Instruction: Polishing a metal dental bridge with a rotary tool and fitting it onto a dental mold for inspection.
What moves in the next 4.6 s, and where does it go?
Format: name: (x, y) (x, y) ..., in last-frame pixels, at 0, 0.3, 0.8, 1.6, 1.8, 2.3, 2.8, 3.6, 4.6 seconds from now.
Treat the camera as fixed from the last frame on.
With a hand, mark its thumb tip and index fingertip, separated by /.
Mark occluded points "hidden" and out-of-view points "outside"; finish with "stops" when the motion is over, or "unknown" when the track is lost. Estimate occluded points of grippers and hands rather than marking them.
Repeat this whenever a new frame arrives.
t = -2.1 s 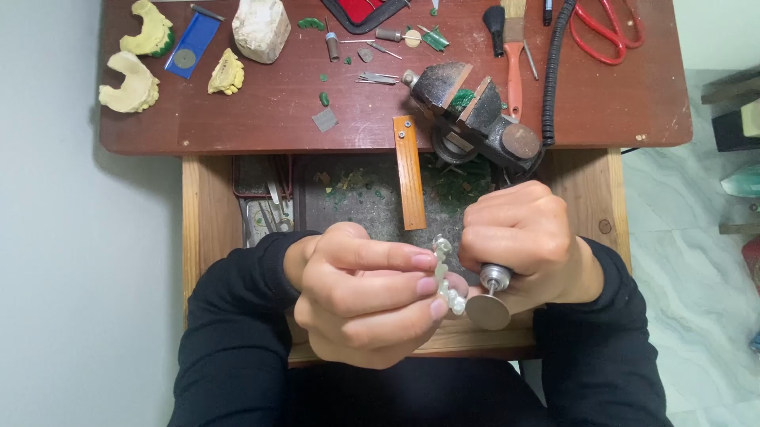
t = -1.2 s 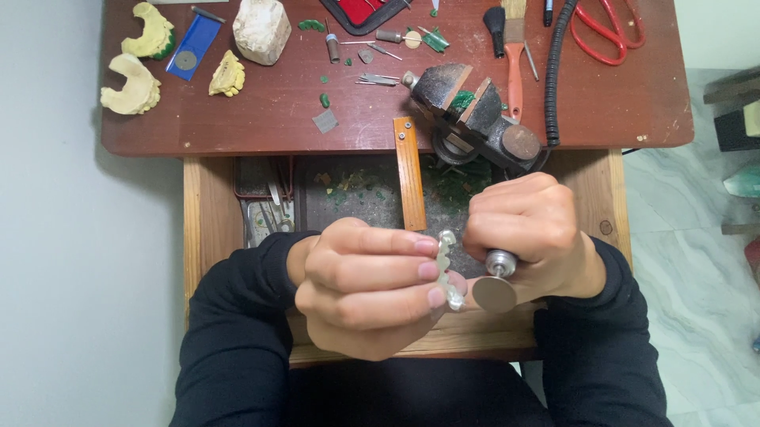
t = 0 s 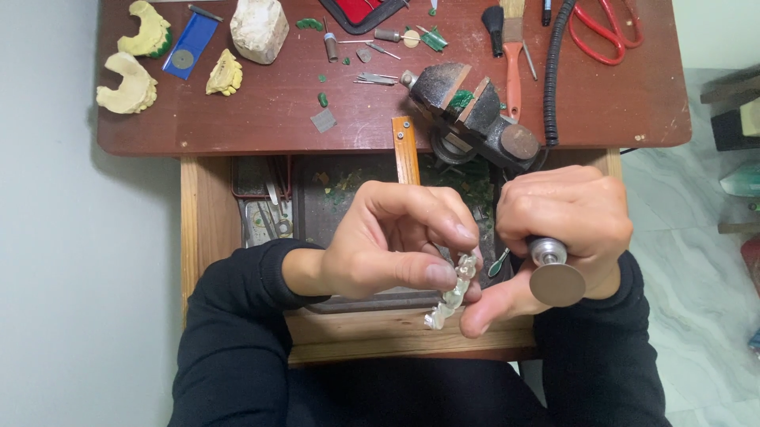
silver metal dental bridge: (455, 294) (459, 290) (456, 278) (448, 254) (449, 262) (454, 265) (455, 262) (455, 267) (465, 261)
rotary tool with polishing disc: (546, 249) (549, 256) (568, 254) (560, 274) (570, 288) (578, 295) (577, 302) (578, 303) (585, 314)
left hand: (445, 281)/(459, 240) (446, 279)/(461, 242) (450, 280)/(450, 239) (431, 270)/(409, 264) (424, 285)/(407, 289) (417, 300)/(419, 301) (431, 276)/(421, 273) (437, 282)/(418, 291) (447, 258)/(446, 262)
right hand: (470, 336)/(530, 253) (455, 328)/(533, 259) (462, 293)/(543, 255) (458, 252)/(465, 231) (460, 255)/(469, 236) (474, 245)/(482, 239) (470, 260)/(476, 254) (471, 260)/(477, 251) (466, 274)/(486, 259)

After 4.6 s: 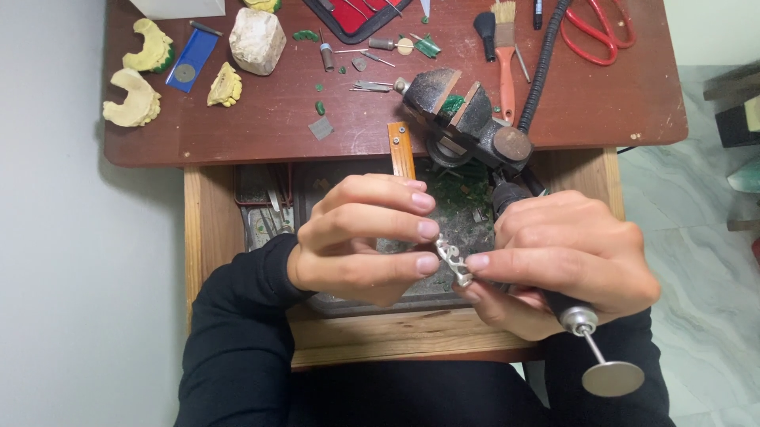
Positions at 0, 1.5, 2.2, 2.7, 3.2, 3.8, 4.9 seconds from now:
silver metal dental bridge: (452, 261) (453, 265) (459, 285) stops
rotary tool with polishing disc: (570, 310) (539, 251) (492, 252) (487, 258) stops
left hand: (435, 258)/(434, 262) (443, 281)/(432, 266) (452, 301)/(439, 280) (451, 301)/(438, 283) (451, 302)/(437, 288) (450, 300)/(435, 285) (452, 298)/(438, 280)
right hand: (455, 273)/(473, 258) (439, 321)/(503, 248) (427, 315)/(486, 256) (437, 285)/(484, 259) (448, 281)/(485, 259) (447, 288)/(477, 264) (444, 280)/(482, 259)

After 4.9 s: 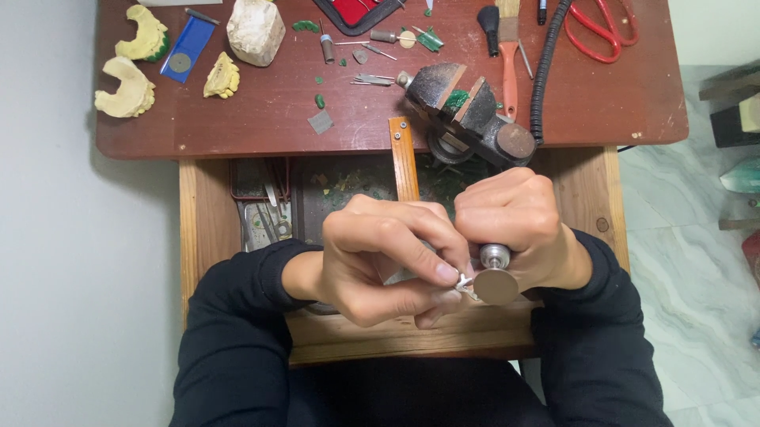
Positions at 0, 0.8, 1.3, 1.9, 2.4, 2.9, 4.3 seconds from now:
right hand: (452, 278)/(488, 256) (448, 283)/(477, 263) (446, 280)/(485, 259) (437, 284)/(480, 258) (441, 285)/(479, 261) (452, 269)/(489, 246) (445, 287)/(486, 259)

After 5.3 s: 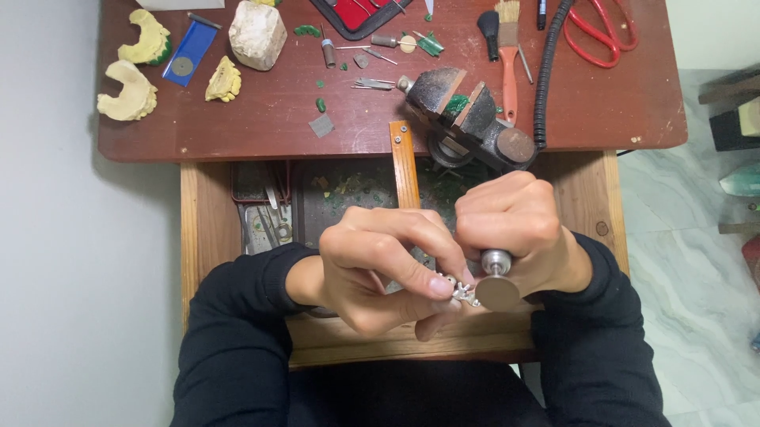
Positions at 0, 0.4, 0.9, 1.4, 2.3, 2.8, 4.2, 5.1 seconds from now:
left hand: (451, 296)/(441, 292) (456, 296)/(440, 288) (449, 299)/(441, 299) (445, 299)/(440, 300) (449, 305)/(441, 302) (444, 303)/(442, 304) (453, 304)/(448, 304) (449, 313)/(446, 310)
right hand: (461, 295)/(489, 262) (451, 276)/(493, 252) (456, 277)/(493, 259) (449, 298)/(486, 265) (461, 286)/(483, 260) (452, 282)/(491, 257) (441, 300)/(487, 253) (442, 313)/(493, 257)

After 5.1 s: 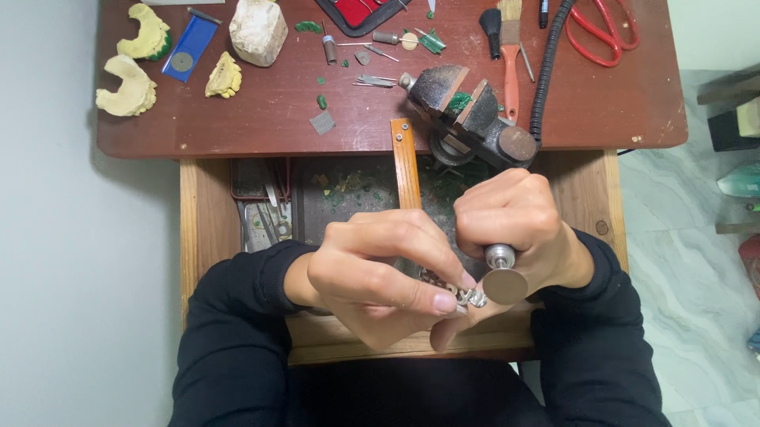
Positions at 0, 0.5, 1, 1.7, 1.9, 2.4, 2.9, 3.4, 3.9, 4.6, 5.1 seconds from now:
silver metal dental bridge: (465, 295) (462, 295) (466, 295) (465, 297) (464, 295) (463, 297) (462, 301) (461, 294) (465, 293) (447, 291) (458, 284)
rotary tool with polishing disc: (500, 254) (497, 264) (497, 255) (497, 259) (497, 264) (499, 267) (500, 250) (496, 268) (500, 259) (499, 249) (526, 241)
left hand: (452, 312)/(450, 309) (451, 313)/(448, 308) (456, 308)/(450, 308) (452, 314)/(446, 308) (448, 310)/(447, 309) (448, 312)/(443, 310) (447, 310)/(444, 310) (447, 306)/(441, 298) (451, 305)/(446, 297) (450, 294)/(426, 303) (445, 306)/(441, 300)
right hand: (445, 312)/(495, 256) (439, 329)/(489, 267) (445, 314)/(493, 257) (445, 317)/(492, 260) (438, 341)/(489, 267) (449, 369)/(486, 276) (453, 340)/(495, 256) (445, 369)/(484, 273) (448, 359)/(484, 271) (452, 319)/(494, 251) (451, 292)/(513, 247)

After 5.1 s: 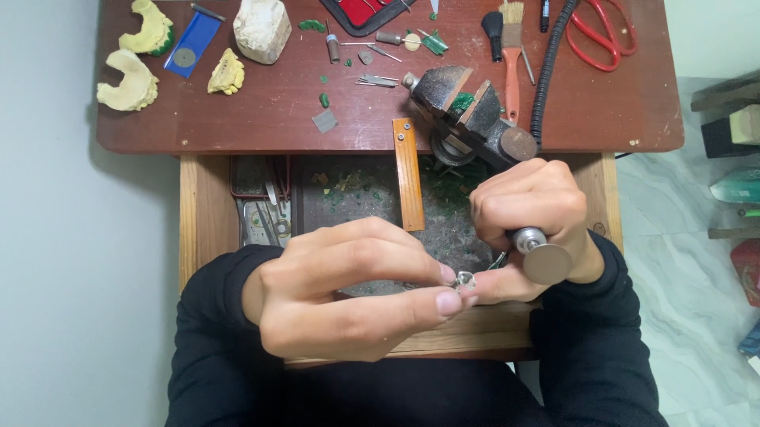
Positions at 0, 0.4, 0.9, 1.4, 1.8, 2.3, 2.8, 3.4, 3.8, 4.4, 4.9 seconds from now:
silver metal dental bridge: (463, 281) (467, 286) (475, 273) (479, 270) (471, 276) (464, 278) (456, 276) stops
rotary tool with polishing disc: (528, 240) (538, 245) (573, 268) (577, 276) (567, 278) (540, 252) (495, 247) stops
left hand: (450, 302)/(447, 296) (422, 306)/(448, 298) (443, 289)/(444, 274) (432, 292)/(445, 274) (429, 304)/(427, 291) (419, 292)/(426, 295) (451, 287)/(421, 277) (452, 292)/(424, 278) (453, 290)/(426, 276) (453, 297)/(422, 280) (453, 289)/(422, 275)
right hand: (454, 290)/(515, 246) (467, 283)/(520, 253) (469, 264)/(465, 239) (472, 268)/(467, 242) (474, 270)/(458, 243) (459, 283)/(479, 246) (446, 264)/(484, 254) (445, 290)/(484, 256) (427, 285)/(483, 255) (451, 266)/(492, 254) (431, 308)/(483, 256)

